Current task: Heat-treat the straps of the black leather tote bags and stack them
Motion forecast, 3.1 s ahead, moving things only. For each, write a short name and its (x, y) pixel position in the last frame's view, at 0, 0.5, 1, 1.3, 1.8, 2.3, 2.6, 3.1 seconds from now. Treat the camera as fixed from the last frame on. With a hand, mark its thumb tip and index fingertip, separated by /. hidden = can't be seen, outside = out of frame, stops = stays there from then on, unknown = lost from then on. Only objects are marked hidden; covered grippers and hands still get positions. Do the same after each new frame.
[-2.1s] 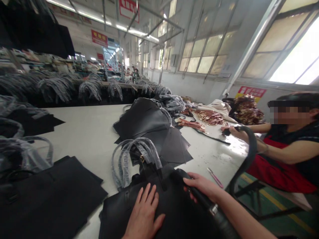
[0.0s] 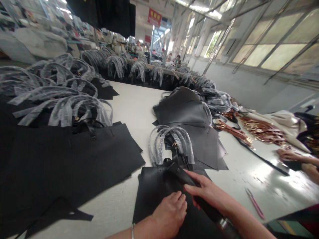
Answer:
black handheld tool with hose: (193, 190) (183, 179) (217, 185) (277, 229) outside (207, 235) (209, 238) (215, 220)
black leather tote bag with wrapped handles: (172, 202) (172, 202) (172, 202) (178, 209) (173, 219) (175, 217) (174, 215) (177, 219)
left hand: (187, 218)/(187, 205) (191, 219)/(190, 204) (175, 158)/(180, 156) (175, 154)/(175, 157) (180, 198)/(180, 199) (177, 194)/(178, 202) (176, 193)/(177, 204) (183, 201)/(181, 199)
right hand: (186, 189)/(179, 173) (170, 176)/(168, 163) (218, 189)/(213, 173) (271, 225)/(263, 205) outside/(251, 226) outside/(199, 212) outside/(196, 207) (220, 238)/(209, 204)

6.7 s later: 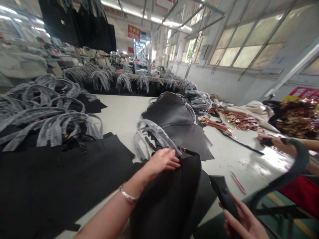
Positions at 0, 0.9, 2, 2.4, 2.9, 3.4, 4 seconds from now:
black handheld tool with hose: (225, 199) (213, 204) (214, 201) (207, 183) (188, 187) (186, 177) (175, 188)
black leather tote bag with wrapped handles: (167, 196) (174, 206) stops
left hand: (173, 151)/(176, 154) (174, 195)/(177, 186) (173, 193)/(176, 187) (174, 194)/(177, 186) (173, 195)/(175, 193) (173, 202)/(172, 199) (175, 209)/(173, 206)
right hand: (226, 210)/(228, 194) (203, 193)/(199, 189) (210, 193)/(207, 188) (199, 174)/(199, 165) (179, 178)/(177, 171) (179, 169)/(180, 162) (165, 186)/(163, 175)

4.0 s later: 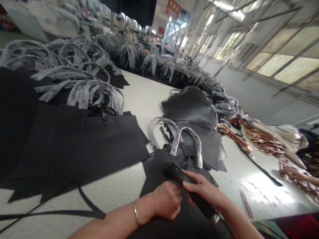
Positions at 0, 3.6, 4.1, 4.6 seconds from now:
black leather tote bag with wrapped handles: (178, 202) outside (14, 130) (14, 130)
left hand: (180, 206)/(178, 201) (92, 132)/(78, 118) (83, 123)/(77, 111) (171, 165)/(170, 154)

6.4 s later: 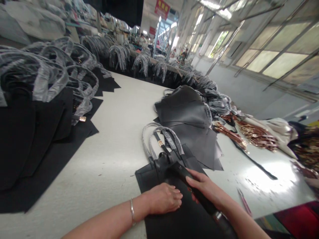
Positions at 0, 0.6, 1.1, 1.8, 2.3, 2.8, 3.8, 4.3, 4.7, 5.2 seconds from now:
black handheld tool with hose: (192, 186) (169, 192) (162, 196) (187, 168) (205, 163) outside (242, 210) (231, 212) (221, 214) (207, 217)
black leather tote bag with wrapped handles: (177, 198) (177, 198) (177, 198) (177, 198) (174, 189) (177, 204) (183, 203) (211, 178) (213, 210) (185, 227)
left hand: (180, 208)/(176, 208) (175, 219)/(177, 218) unknown
right hand: (187, 177)/(183, 169) (161, 188)/(157, 174) (151, 192)/(149, 177) (178, 160)/(178, 152) (202, 153)/(201, 152) (250, 223)/(244, 216) (236, 191)/(232, 191) unknown

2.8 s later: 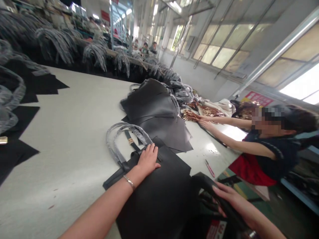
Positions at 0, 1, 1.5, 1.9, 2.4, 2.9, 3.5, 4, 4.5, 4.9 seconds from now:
black handheld tool with hose: (219, 199) (206, 176) (198, 182) (191, 187) (180, 195) (179, 195) (179, 206) (162, 215) (183, 185) (177, 180)
black leather tote bag with wrapped handles: (155, 196) (158, 192) (176, 161) (169, 186) (159, 218) stops
left hand: (159, 165)/(159, 150) (159, 167)/(160, 152) (167, 147)/(167, 144) (149, 166)/(155, 168) (152, 203)/(155, 195) (153, 211)/(156, 196) (154, 222)/(156, 218) (151, 238)/(155, 231) (146, 167)/(151, 158) (149, 166)/(152, 157)
right hand: (211, 184)/(208, 180) (200, 164)/(198, 165) unknown

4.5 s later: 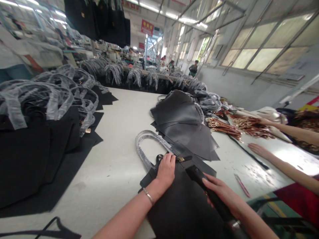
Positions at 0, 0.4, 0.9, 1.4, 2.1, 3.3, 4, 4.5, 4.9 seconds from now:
black handheld tool with hose: (207, 189) (200, 182) (208, 187) (200, 186) (209, 188) (207, 203) (232, 194) (201, 186) (202, 179)
left hand: (170, 165)/(175, 158) (172, 165)/(176, 158) (177, 165)/(178, 164) (175, 166)/(177, 165) (186, 177)/(184, 174) (180, 175)/(184, 172) (183, 170)/(182, 177) (185, 171)/(190, 172) (182, 167)/(186, 165)
right hand: (202, 177)/(200, 173) (194, 170)/(190, 168) (199, 177)/(197, 172) (193, 174)/(189, 169) (203, 176)/(201, 170) (201, 193)/(195, 181) (233, 187)/(229, 177) (198, 178)/(195, 170) (199, 168)/(198, 161)

